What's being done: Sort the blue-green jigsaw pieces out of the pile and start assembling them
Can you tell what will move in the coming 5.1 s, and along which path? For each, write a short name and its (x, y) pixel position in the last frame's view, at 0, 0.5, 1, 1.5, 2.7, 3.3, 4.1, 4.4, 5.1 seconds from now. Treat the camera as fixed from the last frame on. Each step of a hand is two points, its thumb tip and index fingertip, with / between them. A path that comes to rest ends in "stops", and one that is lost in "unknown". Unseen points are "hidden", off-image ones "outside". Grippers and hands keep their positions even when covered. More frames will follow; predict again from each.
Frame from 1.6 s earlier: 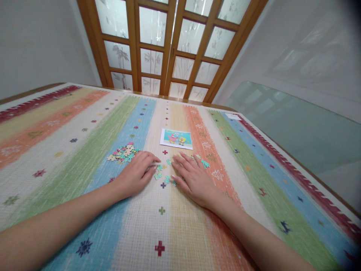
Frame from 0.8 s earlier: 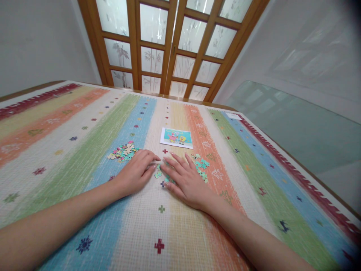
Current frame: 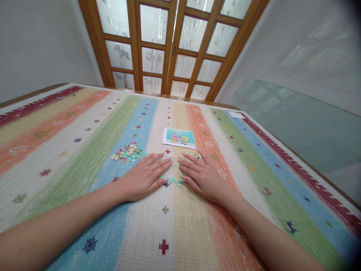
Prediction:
right hand: (183, 177)/(177, 170) (185, 168)/(179, 162) (181, 167)/(180, 166) (179, 170)/(178, 164) (177, 168)/(176, 166) (177, 167)/(175, 166) (179, 172)/(174, 169) stops

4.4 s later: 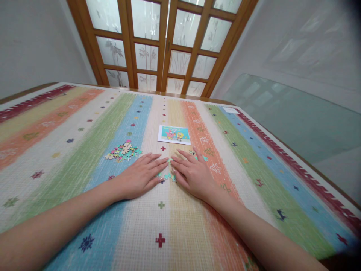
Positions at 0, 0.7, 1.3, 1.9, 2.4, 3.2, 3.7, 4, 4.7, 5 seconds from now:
left hand: (164, 180)/(168, 165) (163, 180)/(170, 165) (160, 154)/(168, 154) (159, 160)/(170, 155) stops
right hand: (174, 170)/(169, 165) (173, 168)/(169, 165) (196, 155)/(189, 152) (199, 153)/(192, 152) stops

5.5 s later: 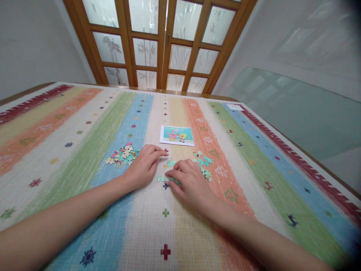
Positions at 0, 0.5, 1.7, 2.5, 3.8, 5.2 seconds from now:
pale blue-green jigsaw piece: (161, 179) (161, 179) (177, 163) (178, 164) (207, 146) (211, 154)
mint-green jigsaw piece: (172, 163) (172, 163) (172, 163) (172, 163) (183, 160) (173, 165)
left hand: (157, 159)/(168, 156) (159, 159)/(169, 156) (164, 168)/(174, 166) (164, 169)/(175, 169) (173, 171)/(182, 162) (161, 175)/(174, 170)
right hand: (167, 182)/(166, 179) (165, 181)/(164, 180) (182, 163)/(184, 168) (181, 164)/(182, 168) (209, 147)/(209, 151) (206, 180)/(204, 173)

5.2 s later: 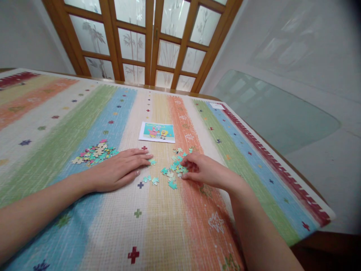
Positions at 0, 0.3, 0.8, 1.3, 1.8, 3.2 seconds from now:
turquoise jigsaw piece: (184, 170) (184, 170) (184, 167) (185, 165) (187, 164) (157, 162)
right hand: (184, 175)/(183, 169) (190, 172)/(186, 169) (187, 172)/(187, 169) (193, 167)/(185, 165) (194, 166)/(189, 167) (159, 159)/(158, 160)

